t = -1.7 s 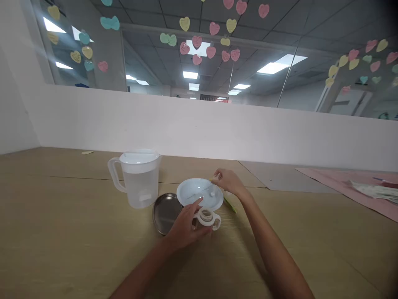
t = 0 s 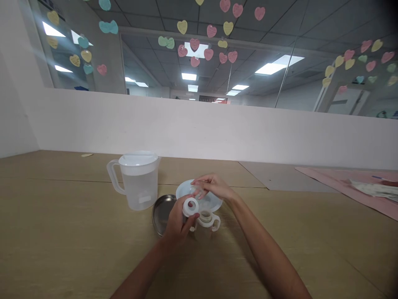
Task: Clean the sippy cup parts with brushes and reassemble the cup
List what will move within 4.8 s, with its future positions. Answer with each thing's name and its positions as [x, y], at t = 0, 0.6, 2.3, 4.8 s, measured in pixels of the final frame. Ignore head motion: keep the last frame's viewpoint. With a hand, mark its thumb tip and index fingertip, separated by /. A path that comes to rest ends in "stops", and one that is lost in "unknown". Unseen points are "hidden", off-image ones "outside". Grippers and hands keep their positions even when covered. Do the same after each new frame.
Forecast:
translucent lidded pitcher: [140, 181] [140, 181] [150, 172] [137, 173]
white screw ring: [191, 207] [186, 200] [190, 203] [190, 203]
left hand: [194, 211]/[191, 197] [189, 202]/[185, 196] [157, 189]/[129, 179] [149, 188]/[119, 184]
right hand: [195, 184]/[190, 187] [213, 203]/[206, 194] [225, 204]/[222, 206] [225, 205]/[222, 207]

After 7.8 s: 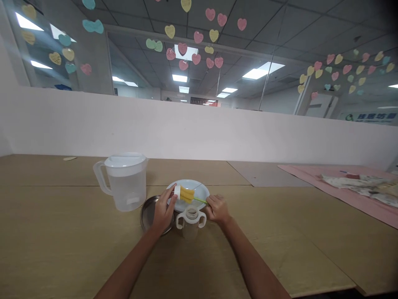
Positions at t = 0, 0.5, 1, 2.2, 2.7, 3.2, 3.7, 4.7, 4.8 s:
white screw ring: [177, 193] [182, 193] [180, 194] [193, 209] [194, 210] [192, 208] [160, 194] [157, 205] [157, 205]
yellow sponge brush with green handle: [195, 198] [198, 197] [203, 194] [210, 182] [215, 186] [207, 189] [207, 189] [211, 183] [212, 183]
left hand: [175, 195]/[176, 186] [181, 201]/[181, 188] [178, 202]/[178, 188] [196, 216]/[194, 204] [198, 215]/[195, 204] [193, 214]/[191, 202] [159, 194]/[159, 190] [194, 199]/[194, 201] [192, 196]/[192, 199]
right hand: [209, 205]/[208, 206] [214, 200]/[212, 204] [219, 200]/[216, 205] [215, 197]/[212, 199] [209, 202]/[209, 206] [207, 204]/[206, 209] [208, 204]/[207, 209] [213, 198]/[210, 202] [214, 197]/[210, 202]

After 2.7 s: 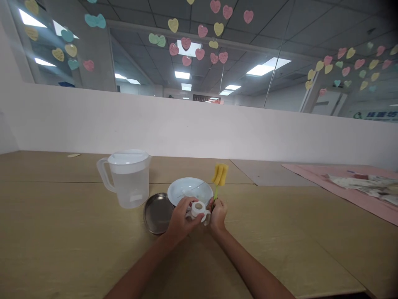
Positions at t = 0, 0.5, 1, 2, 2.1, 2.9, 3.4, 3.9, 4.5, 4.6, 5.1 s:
white screw ring: [198, 208] [196, 207] [163, 192] [160, 202] stops
yellow sponge brush with green handle: [218, 184] [211, 188] [211, 188] [215, 182] [215, 182] [201, 189] [203, 188] [201, 186] [205, 182] [206, 181] [208, 177]
straw with white weighted end: hidden hidden hidden hidden hidden [171, 191] [160, 218] [163, 219] stops
left hand: [201, 214]/[198, 203] [197, 212]/[195, 201] [162, 192]/[162, 188] [197, 197]/[197, 199] [195, 194]/[195, 197] [160, 182]/[163, 183] [163, 196]/[162, 201] [165, 196]/[166, 200] [161, 197]/[161, 197] [167, 192]/[167, 191] [199, 196]/[199, 194]
right hand: [213, 201]/[212, 205] [211, 203]/[210, 208] [212, 202]/[210, 208] [217, 196]/[214, 201] [217, 196]/[214, 201] [214, 200]/[211, 205] [215, 201]/[211, 205] [214, 199]/[211, 202] [215, 196]/[211, 194] [215, 196]/[211, 191] [216, 195]/[213, 187]

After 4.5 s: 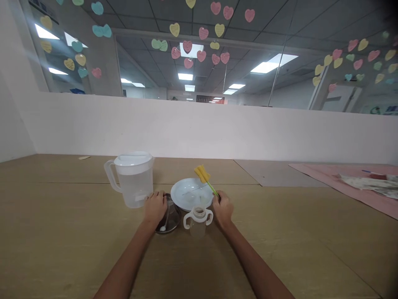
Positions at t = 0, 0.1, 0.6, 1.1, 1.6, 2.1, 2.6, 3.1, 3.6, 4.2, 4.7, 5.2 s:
white screw ring: [163, 202] [163, 202] [163, 202] [162, 201] [160, 200] [159, 199] [161, 209] [160, 206] [157, 210] [157, 210] [157, 210] hidden
yellow sponge brush with green handle: [208, 182] [208, 181] [210, 177] [200, 188] [202, 187] [203, 186] [202, 187] [202, 186] [203, 185] [197, 196] [200, 191] [202, 187]
clear silicone nipple: hidden hidden hidden [173, 188] [163, 205] [169, 205] [169, 205] [169, 205] hidden hidden hidden hidden
clear dome cap: [190, 195] [190, 195] [190, 195] [190, 195] [190, 195] [190, 195] [190, 195] [190, 195] [189, 194] [177, 187] [160, 188] [163, 198]
left hand: [165, 197]/[165, 197] [170, 192]/[171, 191] [202, 196]/[201, 194] [172, 187]/[173, 188] [157, 208]/[167, 205] [155, 203]/[159, 199] [164, 205]/[162, 210] [163, 204]/[163, 199] [189, 198]/[194, 191] [173, 187]/[173, 182] [161, 190]/[158, 184] [166, 196]/[164, 190]
right hand: [217, 197]/[214, 195] [217, 196]/[214, 192] [219, 195]/[216, 187] [215, 199]/[210, 196] [217, 199]/[213, 196] [217, 198]/[214, 196] [217, 199]/[213, 196] [217, 199]/[213, 196] [217, 197]/[214, 195] [213, 202]/[207, 200] [214, 202]/[210, 196] [216, 200]/[212, 195]

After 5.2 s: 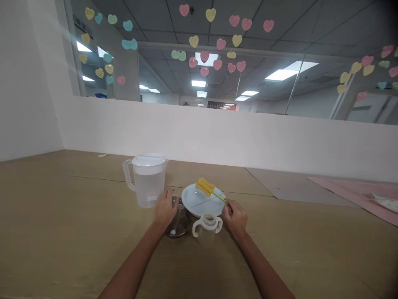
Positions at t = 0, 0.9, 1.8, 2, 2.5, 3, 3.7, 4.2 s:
sippy cup body with white handles: [207, 229] [173, 195] [174, 193] [170, 192] [175, 193] [176, 193] [182, 196] [186, 197]
yellow sponge brush with green handle: [213, 193] [221, 192] [221, 192] [224, 186] [213, 192] [221, 189] [224, 192] [220, 194]
left hand: [177, 198]/[176, 192] [185, 196]/[179, 184] [182, 199]/[191, 189] [176, 197]/[187, 186] [183, 199]/[189, 186] [185, 198]/[188, 185] [187, 200]/[196, 192] [191, 203]/[200, 194]
right hand: [228, 207]/[224, 202] [229, 203]/[222, 192] [230, 203]/[221, 194] [236, 203]/[228, 192] [232, 205]/[222, 195] [231, 204]/[222, 193] [228, 206]/[217, 195] [221, 205]/[214, 198]

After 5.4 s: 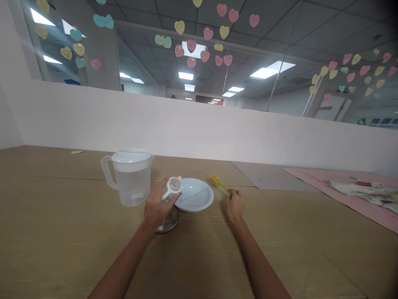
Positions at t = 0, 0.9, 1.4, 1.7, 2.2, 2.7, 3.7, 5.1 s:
sippy cup body with white handles: [168, 192] [197, 219] [199, 224] stops
yellow sponge brush with green handle: [221, 187] [217, 194] [219, 200] [219, 200] [219, 200] [219, 200] hidden hidden
thin wire straw brush: [195, 194] [195, 194] [195, 194] [194, 193] [196, 185] [200, 183] [196, 172] [194, 180]
clear silicone nipple: hidden hidden hidden hidden [164, 198] [164, 196] [177, 193] [182, 191]
left hand: [177, 193]/[168, 180] [202, 225]/[200, 204] [176, 199]/[175, 191] [164, 203]/[164, 202] [164, 201]/[164, 194] [162, 197]/[163, 194] [180, 194]/[180, 192] [181, 196]/[181, 184]
right hand: [232, 196]/[229, 190] [217, 204]/[219, 204] [216, 187]/[216, 192] [209, 186]/[209, 183] [208, 183]/[210, 184] [200, 173]/[202, 175] [197, 158]/[193, 182] [184, 175]/[185, 189]

